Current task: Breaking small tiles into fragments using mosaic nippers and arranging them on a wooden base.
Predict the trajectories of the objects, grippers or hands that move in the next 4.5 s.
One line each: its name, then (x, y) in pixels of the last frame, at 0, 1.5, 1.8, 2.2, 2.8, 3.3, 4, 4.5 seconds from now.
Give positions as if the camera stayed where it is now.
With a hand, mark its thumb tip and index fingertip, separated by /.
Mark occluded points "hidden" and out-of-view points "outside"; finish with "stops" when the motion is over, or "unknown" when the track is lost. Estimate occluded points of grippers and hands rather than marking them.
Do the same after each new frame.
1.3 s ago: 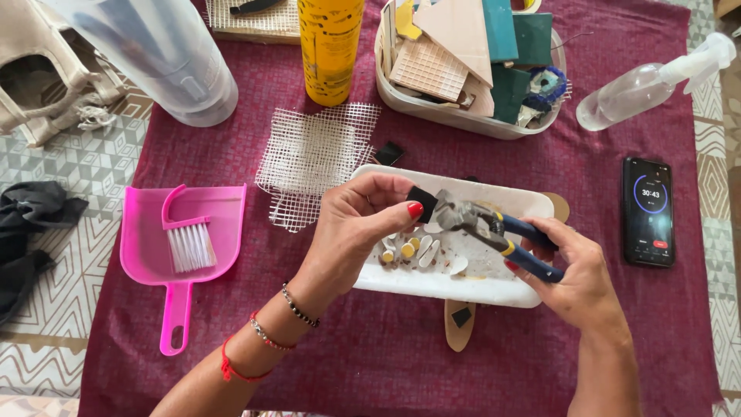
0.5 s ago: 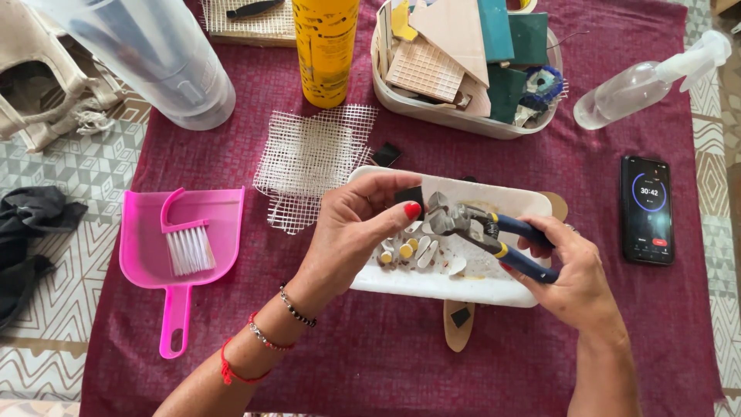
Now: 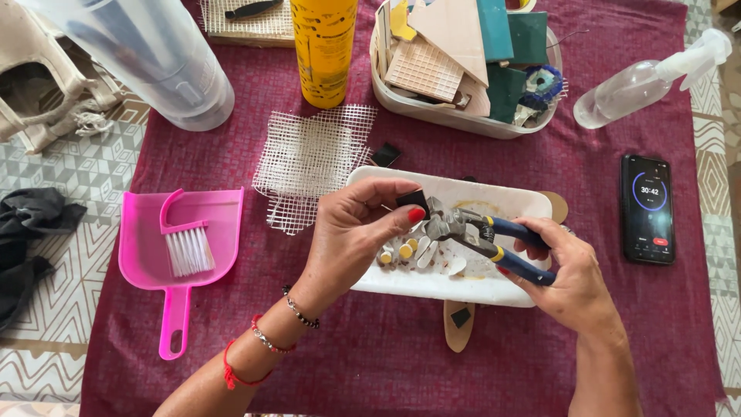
right hand: (501, 267)/(514, 223) (508, 267)/(514, 243) (504, 267)/(515, 239) (505, 265)/(517, 230) (503, 267)/(513, 231) (500, 270)/(508, 238) (507, 271)/(510, 237) (513, 274)/(507, 247)

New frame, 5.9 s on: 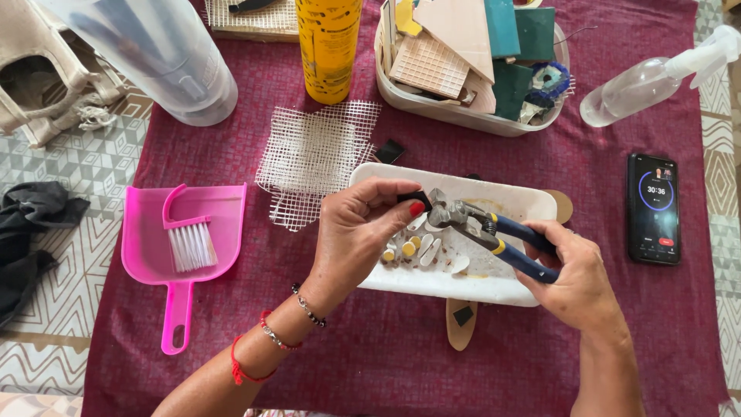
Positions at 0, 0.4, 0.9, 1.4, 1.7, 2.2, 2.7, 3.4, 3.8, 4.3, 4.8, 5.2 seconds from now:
blue-handled mosaic nippers: (490, 232) (490, 233) (495, 229) (491, 234) (490, 234) (488, 238) (493, 230) (493, 231) (493, 235) (494, 235) (559, 198) (554, 193)
small square black tile: (416, 200) (414, 200) (409, 192) (416, 200) (417, 203) (415, 204) (415, 199) (421, 204) (422, 206) (419, 202) (424, 192) (430, 205)
left hand: (422, 209)/(419, 191) (416, 205)/(416, 190) (415, 201)/(416, 180) (421, 207)/(413, 189) (423, 210)/(416, 193) (418, 210)/(419, 192) (412, 197)/(406, 196) (421, 208)/(413, 198) (422, 208)/(414, 200) (419, 206)/(414, 196) (392, 183)/(402, 173) (403, 198)/(415, 185)
right hand: (520, 272)/(521, 230) (518, 271)/(518, 241) (523, 266)/(527, 225) (523, 273)/(522, 224) (521, 273)/(520, 227) (517, 269)/(520, 238) (525, 269)/(526, 227) (524, 273)/(522, 229) (522, 275)/(520, 231) (498, 263)/(510, 252) (544, 236)/(552, 236) (546, 227)/(565, 221)

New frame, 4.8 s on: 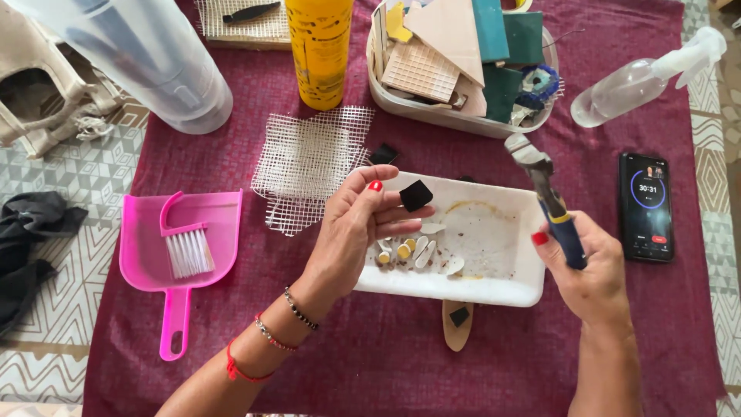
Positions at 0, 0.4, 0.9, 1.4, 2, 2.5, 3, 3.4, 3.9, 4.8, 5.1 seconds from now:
blue-handled mosaic nippers: (550, 199) (545, 194) (531, 188) (557, 178) (668, 277) outside (579, 350) (543, 329) (568, 302) stops
white foam tray with tile chips: (449, 237) (449, 237) (449, 237) (460, 238) (531, 251) (626, 255) (633, 246) stops
small square black tile: (416, 196) (422, 208) (398, 183) (308, 157) (318, 160) (395, 191) (460, 269) (461, 268) (460, 269) (469, 258) (469, 257)
left hand: (384, 187)/(394, 178) (396, 202)/(407, 189) (395, 187)/(397, 174) (290, 144)/(308, 136) (309, 150)/(319, 137) (390, 191)/(393, 179) (458, 278)/(465, 260) (452, 282)/(461, 246) (451, 286)/(445, 271) (464, 271)/(448, 262) (464, 271)/(446, 267)
right hand: (536, 236)/(544, 236) (538, 228)/(556, 221) (532, 228)/(553, 219) (551, 225)/(556, 217) (613, 305)/(622, 311) (669, 344)/(685, 347) (555, 376)/(608, 366) (523, 371)/(596, 347) (505, 314)/(515, 323) (481, 267)/(495, 278) (483, 267)/(496, 280)

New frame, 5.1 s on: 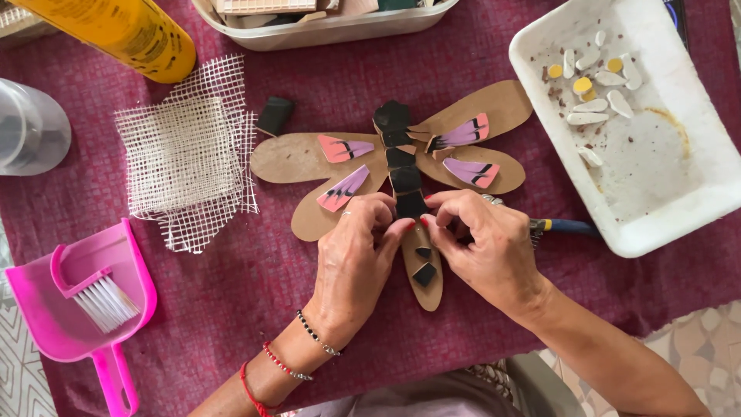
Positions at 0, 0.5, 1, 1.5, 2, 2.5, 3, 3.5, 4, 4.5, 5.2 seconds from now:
rectangular black tile: (274, 116) (274, 116) (274, 116) (274, 116) (274, 116) (274, 116) (274, 116) (274, 116) (274, 116) (281, 106) (416, 245)
left hand: (410, 223)/(387, 226) (383, 228)/(378, 225) (371, 232)/(371, 226) (382, 234)/(374, 229) (380, 239)/(376, 233) (374, 238)/(370, 231) (376, 246)/(376, 235) (250, 202)/(227, 193) (184, 187)/(172, 155) (289, 117)/(264, 112) (414, 265)/(406, 244)
right hand: (428, 214)/(443, 228) (454, 208)/(460, 217) (457, 216)/(461, 214) (431, 217)/(461, 215) (436, 211)/(461, 216) (455, 205)/(468, 211) (455, 210)/(460, 216) (501, 202)/(499, 204) (449, 257)/(429, 224) (451, 251)/(429, 211) (438, 251)/(434, 250)

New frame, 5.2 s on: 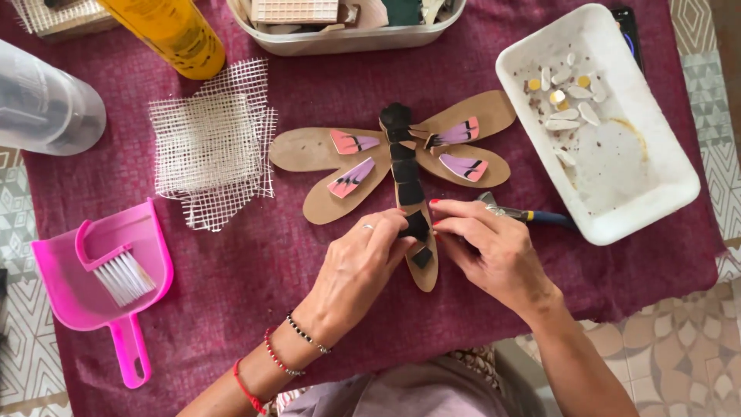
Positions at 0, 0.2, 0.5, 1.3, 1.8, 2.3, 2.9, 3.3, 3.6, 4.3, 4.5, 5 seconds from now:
rectangular black tile: (415, 226) (411, 218) (409, 218) (416, 213) stops
left hand: (413, 244)/(406, 224) (414, 240)/(395, 224) (379, 236)/(383, 231) (386, 243)/(392, 241) (386, 242)/(392, 240) (385, 244)/(391, 244) stops
right hand: (435, 228)/(432, 226) (431, 225)/(426, 226) (448, 220)/(435, 216) (456, 225)/(456, 226) (454, 224)/(454, 224) (455, 224)/(454, 226) (455, 223)/(454, 225) (459, 223)/(454, 224) (457, 223)/(455, 224) (457, 223)/(454, 224) (454, 221)/(456, 223) (439, 218)/(454, 218)

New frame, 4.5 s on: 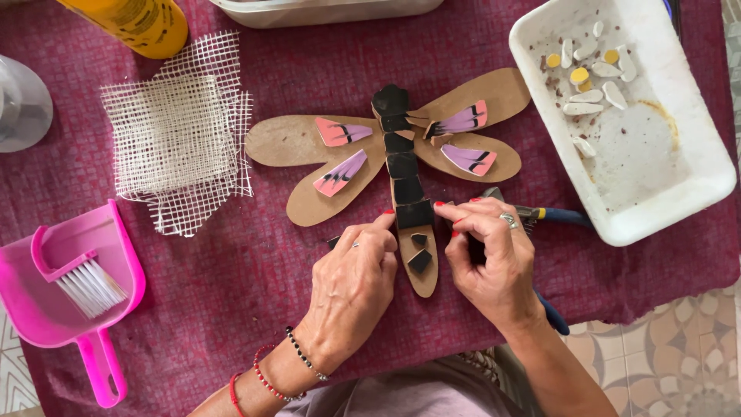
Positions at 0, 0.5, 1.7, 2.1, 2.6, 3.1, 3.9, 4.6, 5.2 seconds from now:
blue-handled mosaic nippers: (534, 219) (534, 219) (534, 219) (517, 237) (578, 187) (386, 115) (369, 156) (367, 158) (516, 114)
rectangular black tile: (413, 214) (415, 214) (407, 214) (372, 208) (238, 165) (187, 132) (237, 156) (231, 161) (210, 145)
left hand: (381, 255)/(385, 253) (380, 253)/(385, 252) (412, 225)/(379, 184) (383, 216)/(364, 220) (251, 171)/(245, 156) (194, 128)/(188, 116) (255, 158)/(247, 129) (258, 167)/(247, 141) (225, 147)/(215, 134)
right hand: (458, 225)/(459, 229) (440, 222)/(458, 223) (494, 287)/(536, 209) (527, 311)/(566, 211) (591, 203)/outside (390, 148)/(411, 101) (385, 176)/(392, 127) (379, 181)/(384, 123) (540, 138)/(571, 120)

